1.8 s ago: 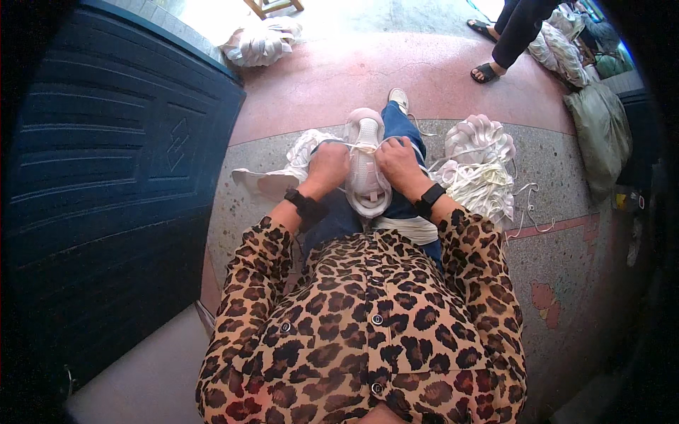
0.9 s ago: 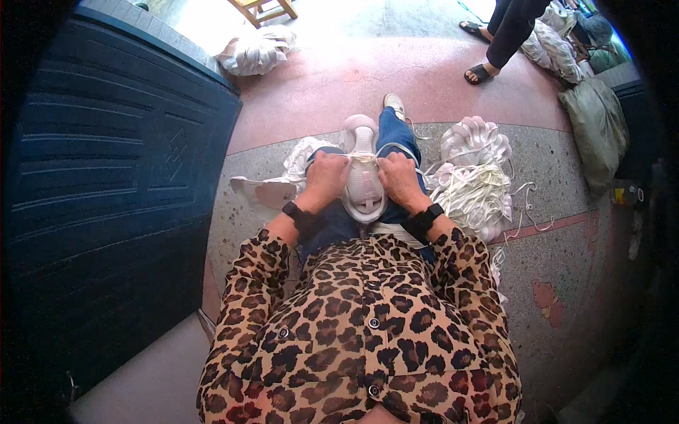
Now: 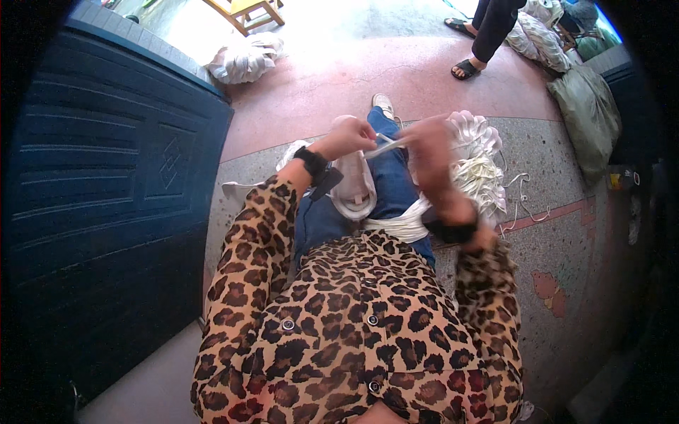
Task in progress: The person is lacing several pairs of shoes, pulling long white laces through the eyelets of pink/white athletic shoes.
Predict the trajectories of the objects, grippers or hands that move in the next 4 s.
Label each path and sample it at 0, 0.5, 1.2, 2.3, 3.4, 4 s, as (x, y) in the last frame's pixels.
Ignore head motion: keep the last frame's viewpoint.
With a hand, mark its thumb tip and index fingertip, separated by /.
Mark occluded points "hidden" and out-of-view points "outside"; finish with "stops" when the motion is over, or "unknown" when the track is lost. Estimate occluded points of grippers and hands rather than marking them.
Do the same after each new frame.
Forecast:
long white shoelace: (382, 148) (401, 148) (361, 162) (383, 171) (466, 200) (470, 209)
left hand: (374, 148)/(373, 144) (337, 149)/(338, 147) (335, 157)/(334, 160) (341, 159)/(338, 161) (339, 163)/(337, 161) (348, 163)/(339, 161)
right hand: (404, 143)/(400, 138) (510, 123)/(504, 122) (365, 189)/(374, 189) (352, 177)/(351, 171) (634, 284)/(621, 296) (630, 305)/(615, 311)

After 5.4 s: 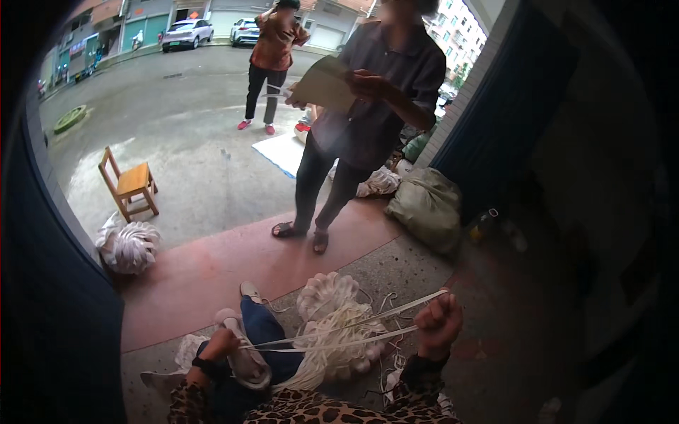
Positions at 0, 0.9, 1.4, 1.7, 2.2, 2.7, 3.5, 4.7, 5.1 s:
long white shoelace: (324, 337) (290, 335) (225, 341) (231, 341) (243, 348) stops
left hand: (241, 342)/(235, 344) (194, 322)/(199, 329) (96, 357)/(99, 363) (205, 343)/(207, 352) (228, 343)/(223, 338) (227, 347)/(223, 346) (224, 348)/(219, 342) (227, 368)/(222, 370) (209, 357)/(206, 364)
right hand: (455, 296)/(446, 307) (446, 304)/(431, 311) (373, 299)/(368, 304) (265, 342)/(263, 341) (264, 358)/(265, 354) (258, 371)/(266, 369) (255, 368)/(257, 365) (295, 351)/(297, 348) (308, 349)/(309, 345)

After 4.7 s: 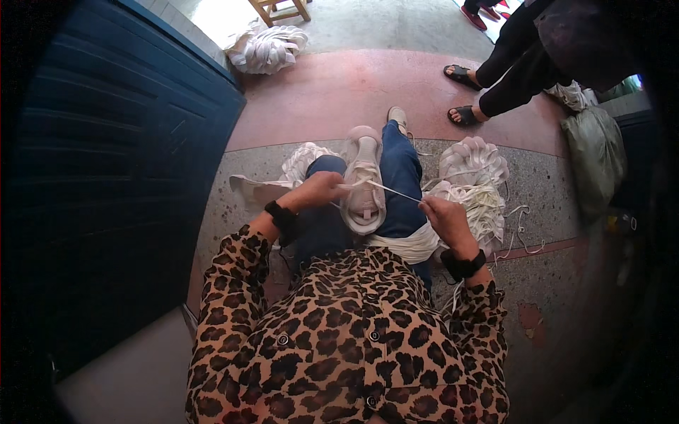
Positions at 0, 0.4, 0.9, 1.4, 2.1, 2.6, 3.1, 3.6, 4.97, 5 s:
long white shoelace: (370, 183) (371, 180) (349, 172) (318, 162) (366, 173) (367, 170) (367, 169) (367, 172) (459, 190) (460, 191)
left hand: (345, 191)/(339, 191) (332, 173)/(325, 179) (197, 103)/(204, 106) (173, 96)/(179, 94) (347, 185)/(349, 187) (345, 177)/(342, 179) (347, 181)/(344, 180) (355, 189)/(348, 183) (389, 167)/(390, 165) (385, 164)/(387, 163)
right hand: (423, 207)/(427, 205) (437, 212)/(440, 209) (426, 193)/(423, 189) (386, 190)/(386, 185) (391, 183)/(391, 183) (391, 183)/(390, 182) (386, 182)/(389, 182) (380, 192)/(385, 184) (644, 252)/(648, 233) (654, 260)/(656, 239)

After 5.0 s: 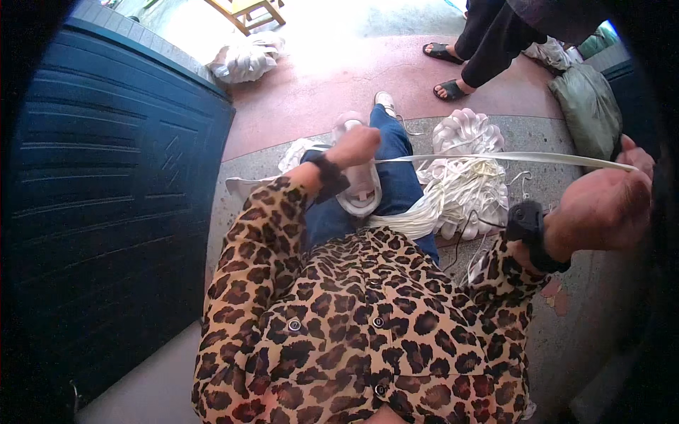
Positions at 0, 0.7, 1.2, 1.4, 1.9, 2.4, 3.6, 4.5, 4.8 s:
long white shoelace: (446, 156) (362, 165) (355, 154) (349, 151) (420, 152) (430, 160) (367, 163) stops
left hand: (372, 147)/(374, 146) (328, 167)/(326, 166) (335, 167)/(333, 166) (322, 156)/(321, 154) (337, 148)/(334, 153) (361, 164)/(359, 166) (350, 166)/(348, 166) (351, 171)/(350, 173) (353, 171)/(350, 169)
right hand: (651, 179)/(648, 159) (393, 158)/(392, 158) (348, 170)/(349, 168) (355, 166)/(357, 168) (625, 178)/(626, 181) (624, 180)/(619, 193) (367, 199)/(369, 199) stops

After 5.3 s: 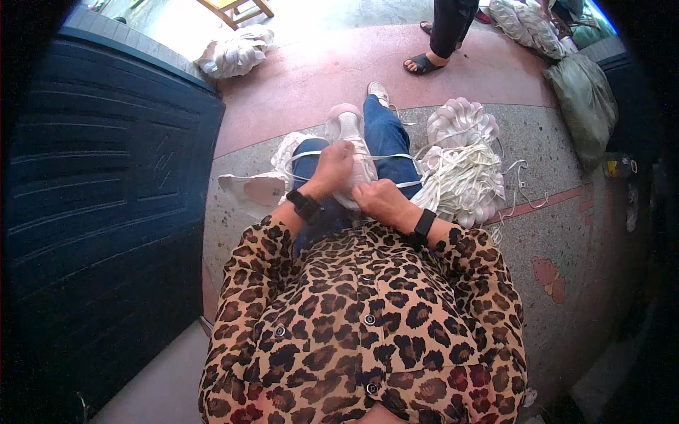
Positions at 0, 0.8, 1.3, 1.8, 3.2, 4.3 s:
long white shoelace: (365, 157) (353, 154) (353, 159) (354, 170) (355, 152) (348, 173)
left hand: (349, 157)/(348, 147) (343, 170)/(342, 151) (331, 166)/(322, 171) (356, 186)/(348, 194) (347, 161)/(347, 146) (183, 223)/(185, 217)
right hand: (361, 199)/(363, 199) (369, 158)/(370, 168) (376, 165)/(374, 163) (369, 165)/(370, 167) (352, 164)/(353, 155) (511, 187)/(509, 181)

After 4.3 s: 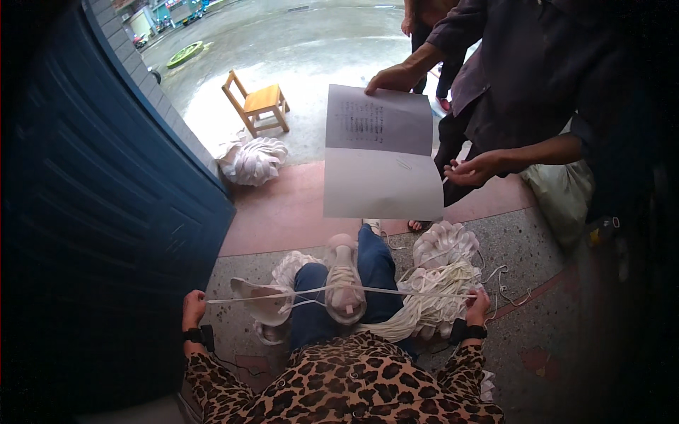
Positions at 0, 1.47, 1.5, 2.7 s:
left hand: (200, 298)/(202, 294) (280, 415)/outside (280, 414)/outside outside
right hand: (480, 291)/(478, 287) (355, 272)/(354, 268) stops

